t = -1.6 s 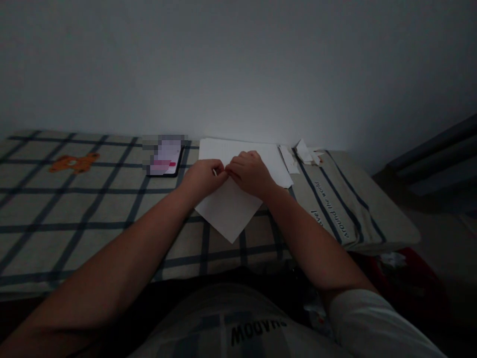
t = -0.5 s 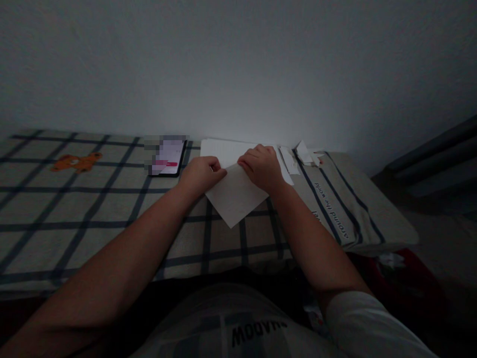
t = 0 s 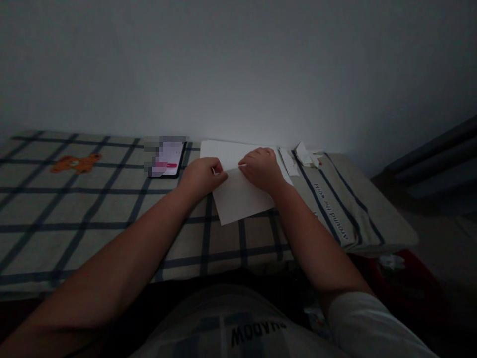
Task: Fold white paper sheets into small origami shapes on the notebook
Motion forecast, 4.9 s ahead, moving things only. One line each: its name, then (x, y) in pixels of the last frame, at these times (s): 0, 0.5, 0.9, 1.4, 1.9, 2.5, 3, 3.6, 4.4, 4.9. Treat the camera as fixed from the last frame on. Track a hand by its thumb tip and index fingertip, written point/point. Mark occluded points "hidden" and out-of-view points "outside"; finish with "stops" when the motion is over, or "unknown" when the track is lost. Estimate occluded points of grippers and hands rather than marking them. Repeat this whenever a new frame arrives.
white lined paper sheet: (243, 190) (244, 193) (245, 188) (249, 183) (245, 181) (243, 181) (243, 183) (240, 171) (236, 178) (241, 209)
left hand: (223, 174)/(218, 177) (225, 173)/(220, 176) (220, 169)/(215, 172) (225, 164)/(223, 165) (222, 161)/(219, 165) (219, 157)/(218, 164) (221, 161)/(219, 167) (211, 151)/(210, 159) (217, 152)/(217, 162) (233, 173)/(229, 173)
right hand: (241, 167)/(240, 167) (230, 169)/(232, 173) (235, 165)/(238, 169) (244, 158)/(242, 163) (244, 158)/(239, 159) (244, 159)/(238, 158) (241, 161)/(236, 162) (259, 151)/(262, 147) (258, 146)/(263, 146) (234, 173)/(236, 173)

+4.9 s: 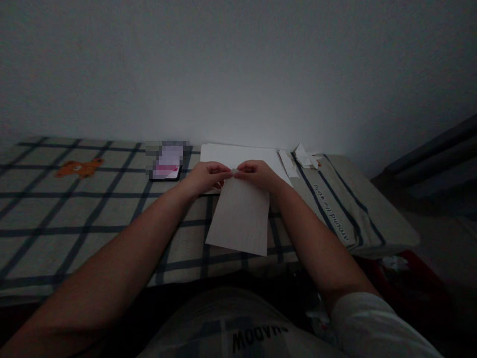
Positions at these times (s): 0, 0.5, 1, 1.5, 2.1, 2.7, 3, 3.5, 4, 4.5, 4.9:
white lined paper sheet: (241, 211) (236, 206) (233, 200) (240, 196) (236, 190) (237, 189) (238, 189) (240, 190) (238, 191) (241, 181) (241, 190)
left hand: (233, 176)/(229, 176) (226, 167)/(221, 173) (220, 163)/(218, 168) unknown
right hand: (234, 176)/(236, 175) (237, 174)/(240, 175) (238, 171)/(242, 176) (241, 166)/(243, 170) (248, 160)/(250, 161) (250, 160)/(254, 162) (250, 158)/(251, 161) (247, 157)/(250, 164) (245, 155)/(243, 162) (255, 150)/(255, 157) (257, 155)/(257, 156)

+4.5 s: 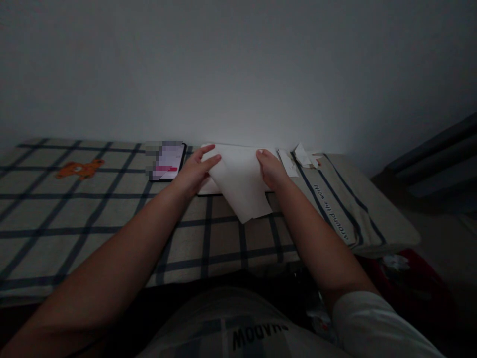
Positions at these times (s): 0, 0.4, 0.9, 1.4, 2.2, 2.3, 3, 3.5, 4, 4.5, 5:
white lined paper sheet: (241, 181) (240, 190) (241, 205) (238, 208) (233, 214) (233, 214) (232, 211) (231, 204) (233, 208) (230, 186) (234, 184)
left hand: (221, 157)/(216, 146) (225, 166)/(220, 151) (232, 175)/(230, 158) (229, 171)/(228, 158) (229, 171)/(227, 159) (229, 172)/(227, 160) (227, 165)/(224, 155) (235, 167)/(236, 166) (228, 170)/(228, 167) (216, 155)/(216, 153) (215, 154)/(217, 155)
right hand: (254, 149)/(254, 157) (256, 155)/(256, 156) (233, 168)/(230, 169) (233, 170)/(232, 171) (229, 172)/(231, 175) (228, 173)/(231, 175) (232, 171)/(235, 173) (234, 167)/(237, 168) (232, 171)/(235, 172) (248, 154)/(252, 160) (249, 152)/(252, 158)

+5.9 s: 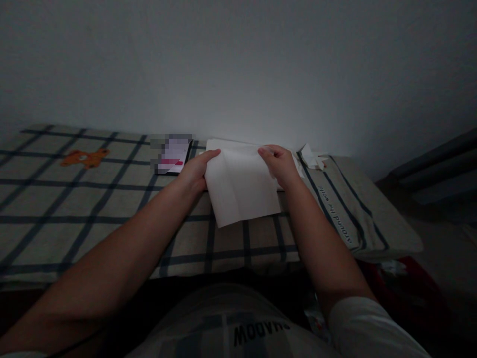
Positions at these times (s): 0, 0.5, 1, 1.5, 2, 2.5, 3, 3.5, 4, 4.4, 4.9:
white lined paper sheet: (241, 184) (242, 183) (240, 175) (252, 171) (244, 175) (244, 168) (240, 169) (242, 173) (239, 172) stops
left hand: (222, 153)/(223, 153) (221, 151)/(223, 151) (217, 146)/(221, 148) (232, 157)/(226, 148) (224, 141)/(236, 148) (233, 149)/(239, 150) (226, 151)/(224, 146) (224, 152)/(228, 150) (222, 151)/(224, 151) stops

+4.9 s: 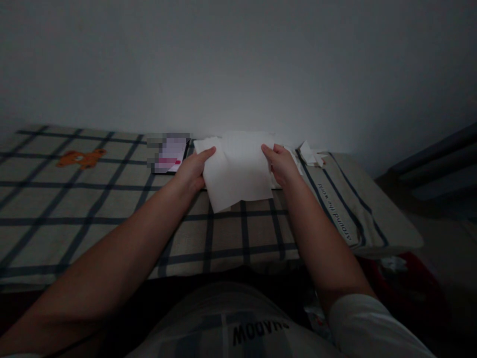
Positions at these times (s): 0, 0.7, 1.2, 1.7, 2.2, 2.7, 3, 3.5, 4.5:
white lined paper sheet: (237, 168) (239, 163) (239, 165) (239, 164) (239, 164) (239, 163) (239, 162) (235, 160) (242, 155)
right hand: (260, 146)/(261, 151) (260, 150)/(262, 153) (261, 147)/(263, 151) (262, 147)/(263, 151) (262, 147)/(263, 150) (262, 147)/(263, 150) (263, 147)/(263, 150) (255, 155)/(256, 156) unknown

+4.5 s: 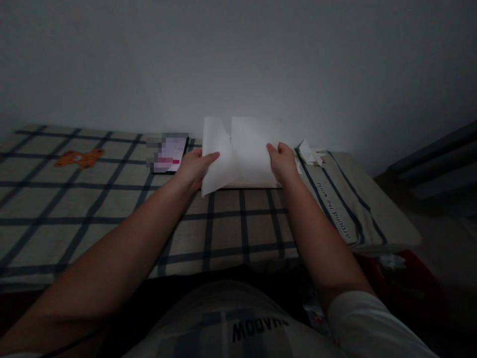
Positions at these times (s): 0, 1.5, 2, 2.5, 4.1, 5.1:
left hand: (220, 155)/(217, 152) (225, 158)/(215, 148) (217, 153)/(198, 138) (210, 158)/(196, 126) (240, 188)/(240, 170) (245, 195)/(247, 173)

